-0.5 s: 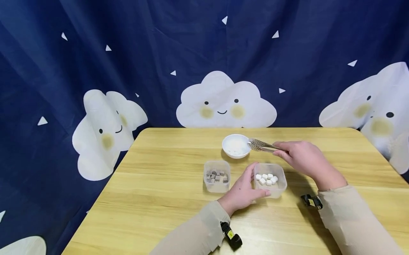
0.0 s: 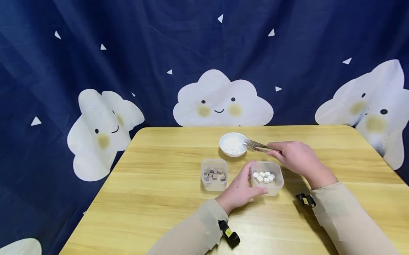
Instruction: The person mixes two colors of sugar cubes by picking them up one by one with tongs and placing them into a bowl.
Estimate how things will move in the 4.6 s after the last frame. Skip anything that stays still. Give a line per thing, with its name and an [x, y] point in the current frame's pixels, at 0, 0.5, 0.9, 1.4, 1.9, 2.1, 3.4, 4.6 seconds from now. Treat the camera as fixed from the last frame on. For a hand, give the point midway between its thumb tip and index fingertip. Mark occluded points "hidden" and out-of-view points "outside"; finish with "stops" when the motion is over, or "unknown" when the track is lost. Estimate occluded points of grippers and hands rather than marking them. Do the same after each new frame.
metal tongs: [262, 147] [263, 147] [277, 149] [280, 156] [282, 165] [278, 170] [273, 148] [270, 143]
right hand: [267, 150] [269, 150] [282, 152] [290, 159] [288, 168] [284, 173] [281, 152] [280, 148]

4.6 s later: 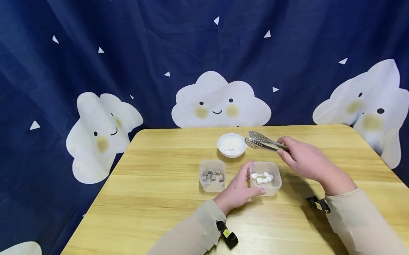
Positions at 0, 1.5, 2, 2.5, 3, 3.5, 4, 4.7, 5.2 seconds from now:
metal tongs: [267, 144] [273, 172] [270, 174] [270, 172] [272, 161] [267, 150] [260, 146] [261, 146] [267, 152]
white sugar cube: hidden hidden [255, 177] [254, 174] [254, 163] [248, 150] [243, 144] [242, 146] hidden
right hand: [277, 149] [283, 175] [282, 178] [281, 175] [282, 162] [275, 152] [267, 149] [268, 150] [273, 155]

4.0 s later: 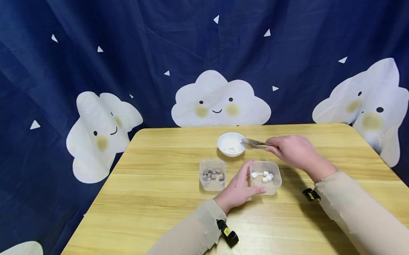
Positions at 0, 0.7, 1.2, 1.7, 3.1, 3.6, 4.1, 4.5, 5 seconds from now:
metal tongs: [259, 145] [261, 145] [267, 151] [274, 160] [270, 173] [269, 174] [269, 169] [272, 161] [263, 151]
white sugar cube: hidden hidden hidden hidden hidden [253, 174] [253, 169] [253, 161] [244, 150]
right hand: [267, 148] [267, 149] [273, 154] [281, 162] [279, 178] [278, 180] [282, 175] [284, 166] [271, 156]

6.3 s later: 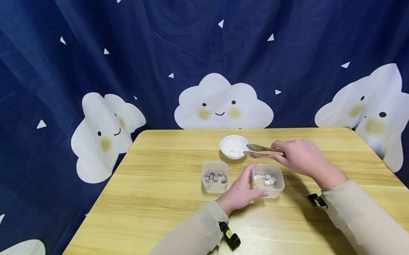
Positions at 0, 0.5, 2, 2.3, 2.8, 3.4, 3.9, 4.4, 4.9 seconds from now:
metal tongs: [264, 152] [274, 156] [273, 175] [274, 172] [274, 166] [262, 148] [252, 144] [253, 141] [257, 143]
white sugar cube: hidden hidden [258, 179] [258, 176] [257, 168] [245, 148] [238, 144] [241, 146] hidden
right hand: [271, 154] [282, 159] [285, 178] [287, 176] [288, 171] [271, 152] [259, 148] [260, 146] [264, 144]

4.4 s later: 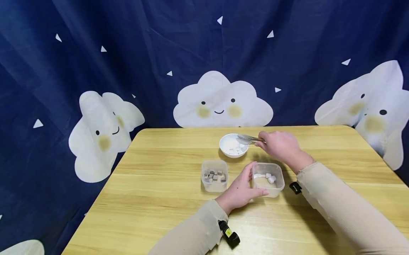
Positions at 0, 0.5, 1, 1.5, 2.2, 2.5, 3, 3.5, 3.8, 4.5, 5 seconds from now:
metal tongs: [252, 140] [257, 141] [270, 144] [280, 157] [277, 172] [276, 174] [275, 173] [276, 170] [277, 166] [263, 146] [258, 145]
white sugar cube: hidden hidden hidden hidden hidden hidden [265, 176] [263, 173] [261, 167] [246, 146] [243, 144]
right hand: [260, 144] [264, 143] [277, 147] [288, 159] [289, 174] [288, 175] [287, 174] [287, 173] [291, 170] [272, 151] [265, 149]

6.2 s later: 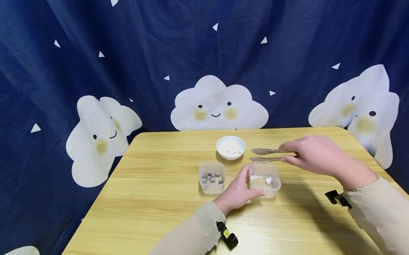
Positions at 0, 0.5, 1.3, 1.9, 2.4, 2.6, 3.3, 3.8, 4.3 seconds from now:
metal tongs: [274, 155] [278, 166] [273, 176] [272, 172] [274, 163] [271, 158] [251, 147] [252, 148] [262, 151]
white sugar cube: hidden hidden hidden [259, 175] [256, 165] [253, 158] [236, 146] [237, 148] hidden
right hand: [280, 157] [284, 167] [283, 179] [285, 175] [285, 168] [280, 162] [259, 150] [259, 151] [267, 153]

